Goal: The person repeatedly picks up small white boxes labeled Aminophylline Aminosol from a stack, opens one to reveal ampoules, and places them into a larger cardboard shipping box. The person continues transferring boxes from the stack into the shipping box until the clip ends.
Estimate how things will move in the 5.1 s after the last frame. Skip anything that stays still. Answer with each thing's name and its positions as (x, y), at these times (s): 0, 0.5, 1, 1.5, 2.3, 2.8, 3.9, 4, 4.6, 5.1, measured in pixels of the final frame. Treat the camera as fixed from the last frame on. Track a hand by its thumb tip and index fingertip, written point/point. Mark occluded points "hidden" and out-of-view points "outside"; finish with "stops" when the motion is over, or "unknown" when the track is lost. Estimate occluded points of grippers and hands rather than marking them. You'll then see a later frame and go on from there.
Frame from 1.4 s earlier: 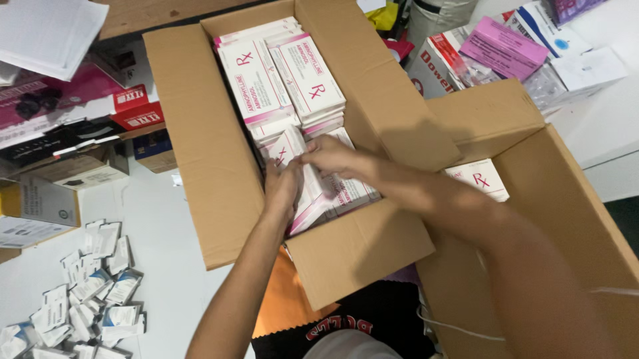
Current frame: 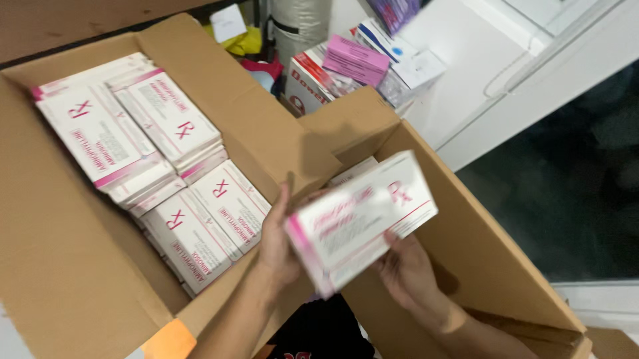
white and pink Aminophylline box: (361, 221) (402, 183) (416, 176) (379, 172) (360, 182) (347, 181) stops
white and pink Aminophylline box: (188, 239) (188, 239) (188, 239) (188, 239) (188, 239) (188, 239) (188, 239) (188, 239) (168, 231) (165, 180)
left hand: (285, 188)/(330, 195) (362, 198)/(334, 183) (402, 203)/(369, 178) (363, 182)/(348, 174) (394, 199)/(383, 178) (166, 185)/(136, 166) (168, 213)/(153, 215) (170, 213)/(156, 216) (155, 214)/(124, 202) (73, 186)/(100, 173)
right hand: (390, 232)/(381, 214) (463, 199)/(467, 182) (460, 186)/(466, 174) (398, 184)/(426, 169) (379, 179)/(393, 167) (197, 186)/(190, 172) (203, 210)/(208, 189) (196, 213)/(193, 187) (165, 189)/(164, 168) (178, 135)/(173, 124)

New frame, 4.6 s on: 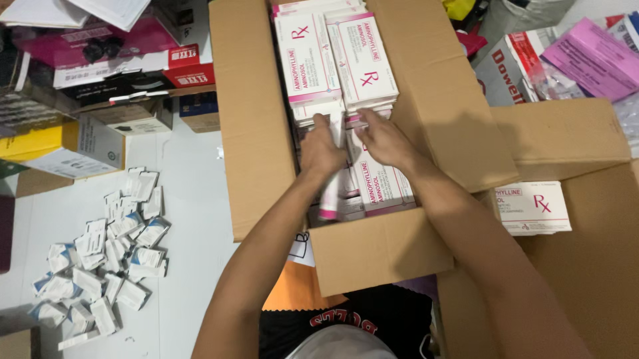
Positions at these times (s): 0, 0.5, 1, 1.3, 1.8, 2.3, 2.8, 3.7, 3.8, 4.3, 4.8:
white and pink Aminophylline box: (332, 165) (364, 121) (386, 83) (364, 88) (352, 87) (562, 118) (544, 229) (537, 205) stops
left hand: (337, 147)/(321, 125) (309, 97)/(327, 93) (307, 95)/(330, 92) (293, 98)/(309, 89) (298, 97)/(311, 87) (440, 154)/(434, 146) (510, 297)/(538, 269) (335, 193)/(337, 154) (321, 193)/(319, 177) (320, 117)/(324, 107) (326, 109)/(327, 104)
right hand: (356, 129)/(360, 109) (404, 85)/(404, 72) (447, 78)/(444, 70) (435, 78)/(433, 79) (390, 100)/(414, 61) (579, 138)/outside (553, 243)/(551, 237) (398, 194)/(400, 173) (392, 181)/(390, 169) (355, 163)/(347, 158) (386, 143)/(383, 140)

